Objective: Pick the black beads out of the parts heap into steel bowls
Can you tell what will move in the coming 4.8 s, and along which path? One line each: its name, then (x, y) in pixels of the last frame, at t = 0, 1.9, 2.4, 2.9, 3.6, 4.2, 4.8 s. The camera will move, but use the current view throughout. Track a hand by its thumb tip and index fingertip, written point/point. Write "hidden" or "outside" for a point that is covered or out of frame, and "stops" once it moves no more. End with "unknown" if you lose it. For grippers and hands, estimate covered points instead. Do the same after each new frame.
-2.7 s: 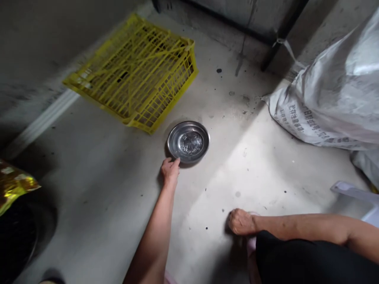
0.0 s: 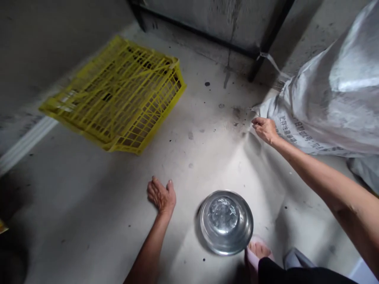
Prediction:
right hand: (256, 126)/(251, 124) (237, 150)/(231, 149) (247, 113)/(246, 111) unknown

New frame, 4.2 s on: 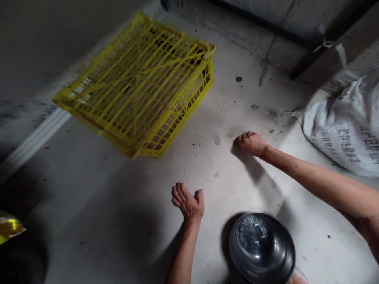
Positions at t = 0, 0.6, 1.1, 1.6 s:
right hand: (244, 141)/(243, 142) (257, 135)/(251, 136) (250, 144)/(248, 148) unknown

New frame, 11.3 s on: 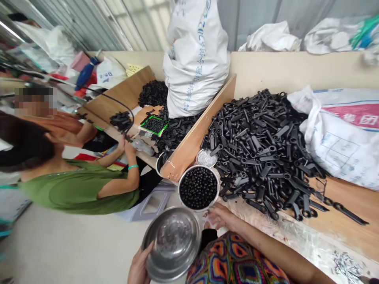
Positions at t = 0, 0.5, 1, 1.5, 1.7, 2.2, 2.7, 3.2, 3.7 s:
small steel bowl: (172, 243) (144, 238) (164, 220) (201, 200) (203, 197) (201, 191) (198, 187) stops
large metal bowl of black beads: (198, 188) (196, 191) (205, 190) (227, 180) (230, 180) (240, 183) (265, 185) (276, 197) (299, 208)
left hand: (156, 241)/(156, 236) (127, 238)/(129, 233) (149, 216)/(152, 214) (189, 190)/(191, 188) (191, 189)/(193, 187) (187, 186)/(187, 183) (182, 185)/(178, 181) (224, 170)/(233, 168) (258, 142)/(266, 130)

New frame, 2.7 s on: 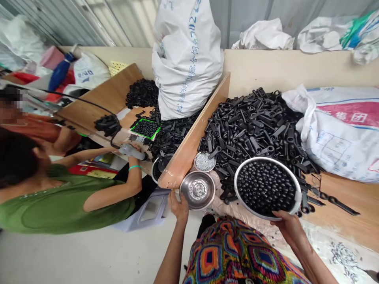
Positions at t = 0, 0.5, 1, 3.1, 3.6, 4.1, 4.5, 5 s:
large metal bowl of black beads: (267, 189) (279, 200) (301, 210) (296, 205) (282, 194) (281, 196) (307, 209) (308, 201)
left hand: (182, 193)/(177, 189) (224, 173)/(232, 171) (258, 145)/(265, 132) (248, 177)/(243, 161) (212, 186)/(211, 178) (229, 179)/(231, 172) (226, 175)/(231, 175) (237, 142)/(240, 137)
right hand: (272, 212)/(275, 212) (276, 226)/(281, 226) (294, 237)/(299, 238) (295, 233)/(300, 233) (283, 220)/(289, 220) (282, 224)/(288, 224) (302, 237)/(308, 238) (302, 229)/(308, 230)

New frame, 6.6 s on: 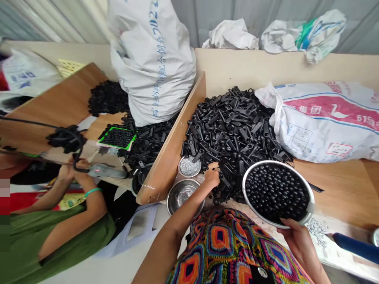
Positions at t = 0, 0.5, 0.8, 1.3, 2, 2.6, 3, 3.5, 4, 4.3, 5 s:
small steel bowl: (185, 199) (185, 199) (185, 199) (186, 197) (180, 200) (183, 205) (180, 207) (179, 206) (181, 203) (182, 198) (182, 199)
large metal bowl of black beads: (278, 194) (278, 194) (272, 190) (236, 183) (205, 186) (192, 186) (191, 185) (190, 184) (195, 179) (201, 176) (201, 176)
left hand: (217, 177)/(217, 172) (222, 171)/(220, 164) (214, 193)/(205, 174) (192, 210)/(181, 195) (183, 202)/(172, 187) (175, 195)/(172, 181) (171, 194)/(172, 181) (168, 194)/(172, 182) (169, 193)/(173, 182) (171, 193)/(176, 182) (177, 198)/(177, 185)
right hand: (280, 220)/(284, 219) (281, 222)/(285, 219) (275, 218)/(280, 214) (241, 209)/(247, 209) (214, 204)/(219, 204) (204, 200)/(208, 186) unknown

